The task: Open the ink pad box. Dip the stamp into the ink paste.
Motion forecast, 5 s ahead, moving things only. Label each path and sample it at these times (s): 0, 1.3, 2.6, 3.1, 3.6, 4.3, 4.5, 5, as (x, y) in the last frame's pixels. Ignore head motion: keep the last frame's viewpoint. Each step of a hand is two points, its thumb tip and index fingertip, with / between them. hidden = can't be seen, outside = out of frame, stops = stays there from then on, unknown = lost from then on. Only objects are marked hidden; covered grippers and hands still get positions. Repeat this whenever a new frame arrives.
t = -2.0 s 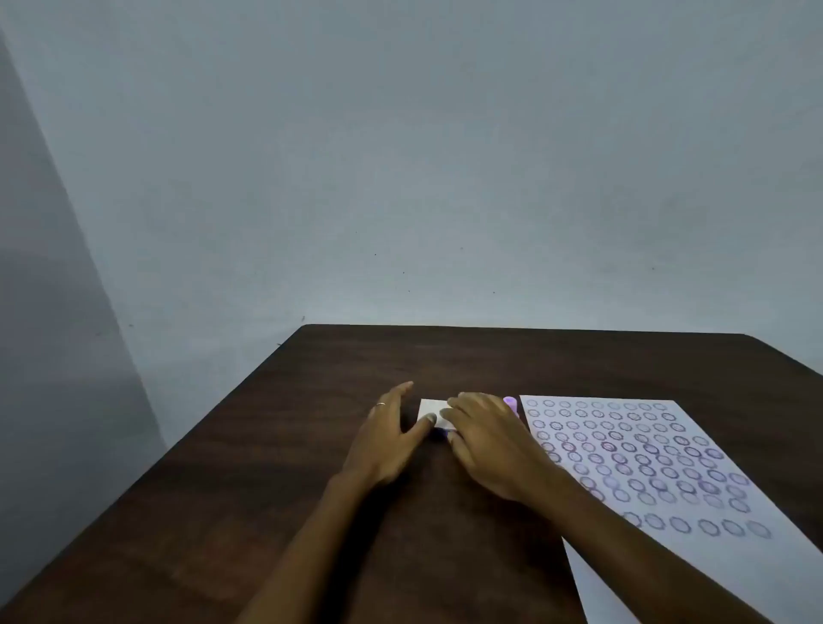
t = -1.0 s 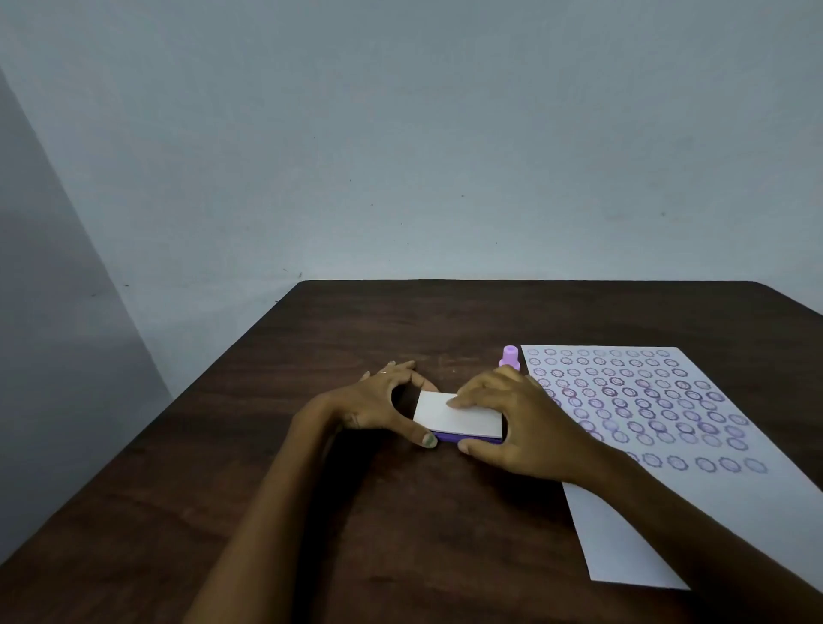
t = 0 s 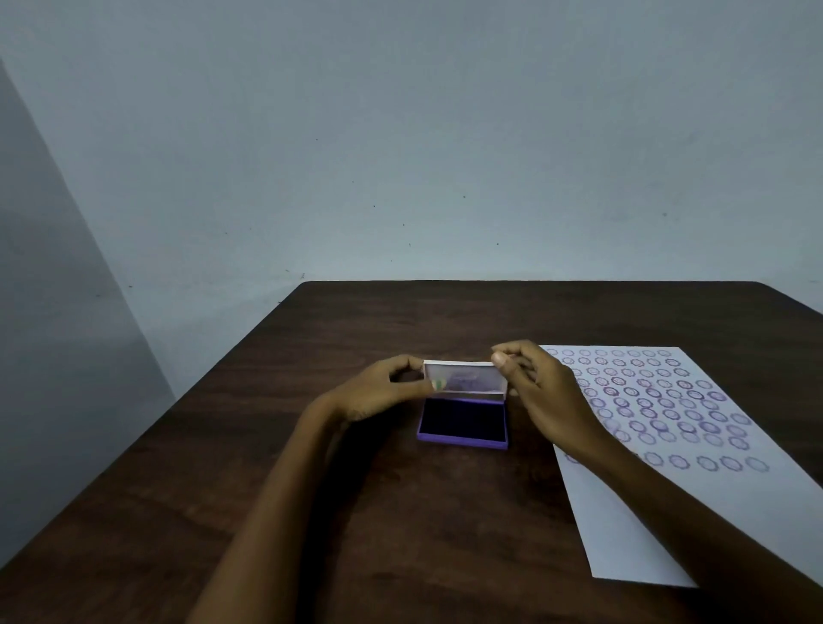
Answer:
purple ink pad box with white lid: (463, 409) (462, 411) (476, 416) (476, 416) (477, 417) (487, 418) stops
small lilac stamp: (512, 355) (512, 355) (523, 379) (511, 361) (499, 380) (503, 359) (502, 353) (514, 342)
left hand: (440, 384)/(437, 381) (428, 370)/(431, 367) (486, 453)/(486, 401) (487, 455)/(485, 399) (485, 453)/(488, 406) (500, 372)/(492, 349) (496, 368)/(490, 340) (481, 351)/(480, 336)
right hand: (495, 354)/(490, 349) (510, 369)/(499, 356) (521, 365)/(518, 358) (511, 351)/(514, 351) (497, 367)/(501, 373) (506, 339)/(502, 359) (506, 338)/(502, 355) (515, 340)/(513, 328)

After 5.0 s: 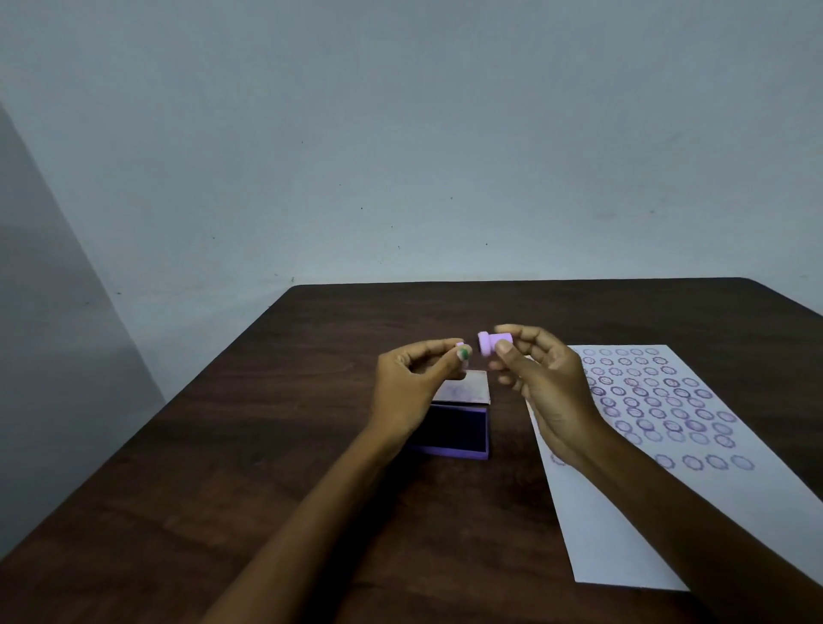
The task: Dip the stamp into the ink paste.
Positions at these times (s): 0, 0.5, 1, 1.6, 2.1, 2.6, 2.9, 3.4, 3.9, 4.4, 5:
purple ink pad box with white lid: (457, 417) (457, 417) (457, 417) (436, 418) (435, 422) (438, 420) (439, 420) (440, 422) (442, 421) stops
small lilac stamp: (495, 344) (559, 331) (533, 338) (420, 419) (413, 424) (414, 426) (412, 427) (413, 428) (414, 429) (415, 428) (476, 381)
round stamp cap with yellow smiley: (463, 352) (514, 388) (516, 400) stops
left hand: (464, 353)/(463, 338) (530, 388)/(521, 372) (467, 392)/(462, 370) (404, 450)/(420, 393) (406, 447)/(418, 398) (405, 449)/(419, 401) (406, 449)/(419, 401) (406, 452)/(420, 404) (405, 451)/(418, 403) (404, 450)/(418, 403) (412, 451)/(422, 397)
right hand: (498, 341)/(496, 330) (564, 325)/(567, 316) (532, 331)/(533, 318) (421, 416)/(403, 391) (411, 417)/(393, 395) (412, 419)/(396, 395) (411, 420)/(393, 398) (410, 424)/(395, 399) (412, 420)/(397, 397) (412, 418)/(399, 396) (487, 383)/(477, 379)

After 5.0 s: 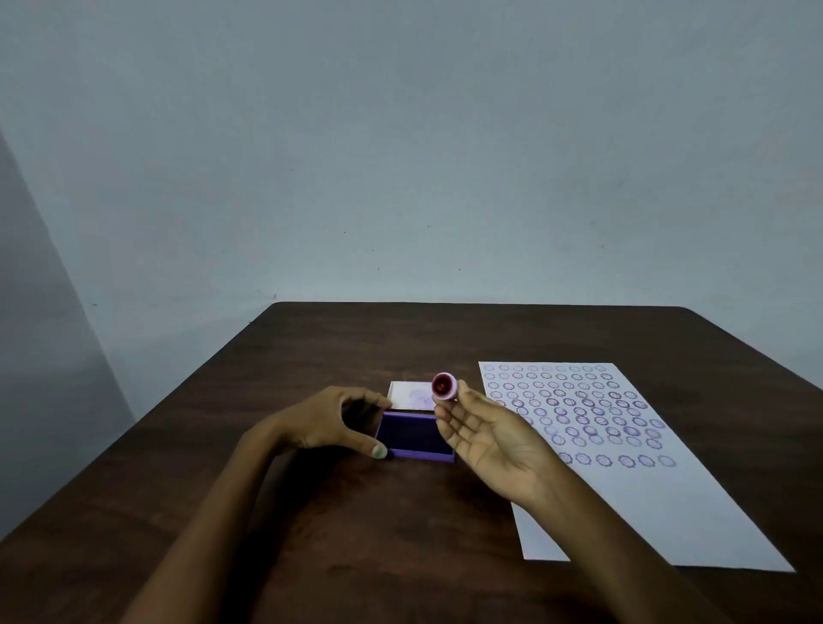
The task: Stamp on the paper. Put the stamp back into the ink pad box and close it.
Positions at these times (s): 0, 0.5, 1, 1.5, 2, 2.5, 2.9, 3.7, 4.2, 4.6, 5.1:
small lilac stamp: (445, 387) (596, 391) (701, 434) (694, 444) (692, 447) (691, 448) (692, 447) (720, 410) (593, 352) (514, 366) (511, 374)
left hand: (387, 452)/(397, 405) (440, 387)/(426, 352) (661, 464)/(625, 410) (651, 479)/(614, 417) (649, 477)/(613, 416) (650, 479)/(612, 417) (650, 479)/(612, 417) (651, 473)/(614, 416) (566, 399)/(552, 375) (501, 394)/(490, 376) (491, 399)/(477, 387)
right hand: (454, 389)/(446, 385) (609, 388)/(592, 377) (694, 430)/(693, 405) (685, 444)/(683, 414) (684, 449)/(680, 417) (678, 452)/(676, 432) (677, 464)/(680, 442) (722, 410)/(713, 406) (596, 344)/(594, 349) (519, 359)/(514, 356) (515, 370)/(515, 362)

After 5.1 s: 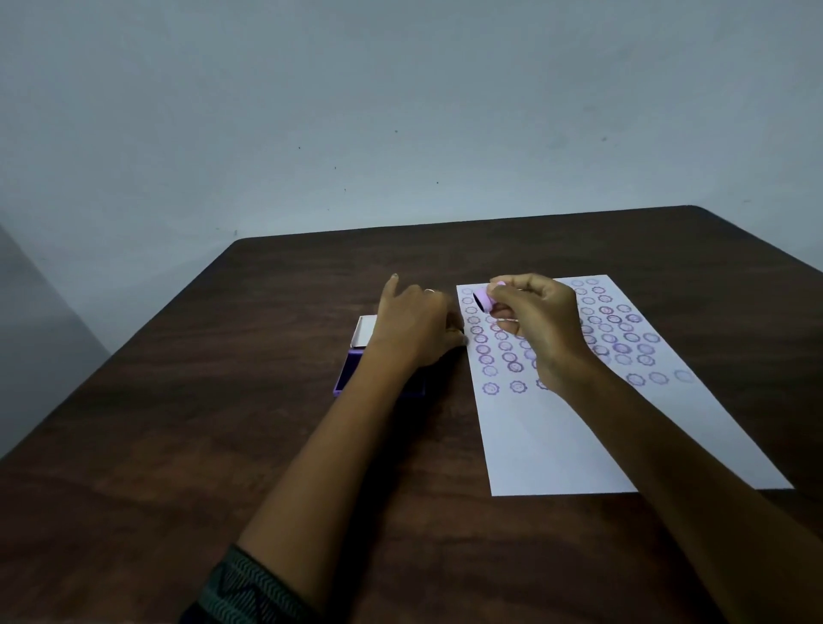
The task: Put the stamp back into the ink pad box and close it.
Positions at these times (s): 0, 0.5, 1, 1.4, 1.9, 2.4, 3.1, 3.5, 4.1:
purple ink pad box with white lid: (355, 359) (355, 359) (355, 359) (355, 359) (355, 359) (355, 359) (355, 359) (389, 358) (392, 357)
small lilac stamp: (486, 297) (507, 277) (506, 273) (507, 273) (481, 316) (508, 311) (449, 330) stops
round stamp cap with yellow smiley: hidden (468, 270) (494, 274) (495, 275) hidden hidden hidden hidden hidden
left hand: (468, 326)/(453, 315) (468, 261)/(468, 257) (490, 268)/(491, 259) (490, 272)/(489, 262) (473, 283)/(470, 276) (421, 295)/(416, 287) (385, 381)/(382, 303) (375, 406)/(375, 298) (376, 399)/(357, 279)
right hand: (492, 292)/(492, 282) (516, 271)/(513, 270) (513, 265)/(510, 259) (509, 263)/(511, 260) (481, 303)/(474, 299) (502, 303)/(504, 293) (448, 307)/(454, 289) (410, 325)/(410, 307) (420, 292)/(418, 300)

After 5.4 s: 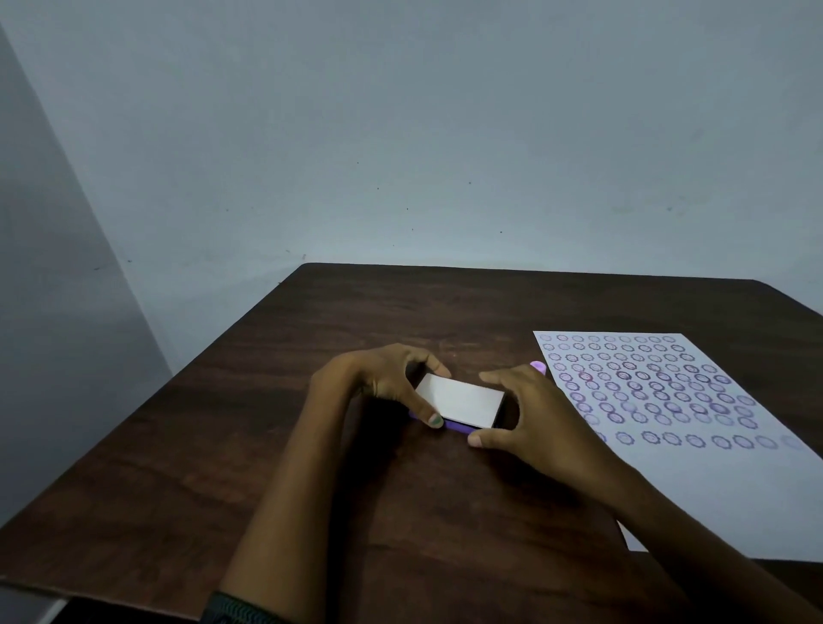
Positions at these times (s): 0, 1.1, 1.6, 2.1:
purple ink pad box with white lid: (459, 404) (479, 389) (479, 360) (483, 353)
small lilac stamp: (538, 368) (534, 378) (530, 357) (523, 348)
left hand: (439, 419)/(452, 377) (480, 405)/(481, 356) (481, 368)/(484, 333) (491, 361)/(488, 328)
right hand: (464, 438)/(476, 367) (535, 368)/(532, 373) (531, 347)/(530, 346) (561, 334)/(566, 309)

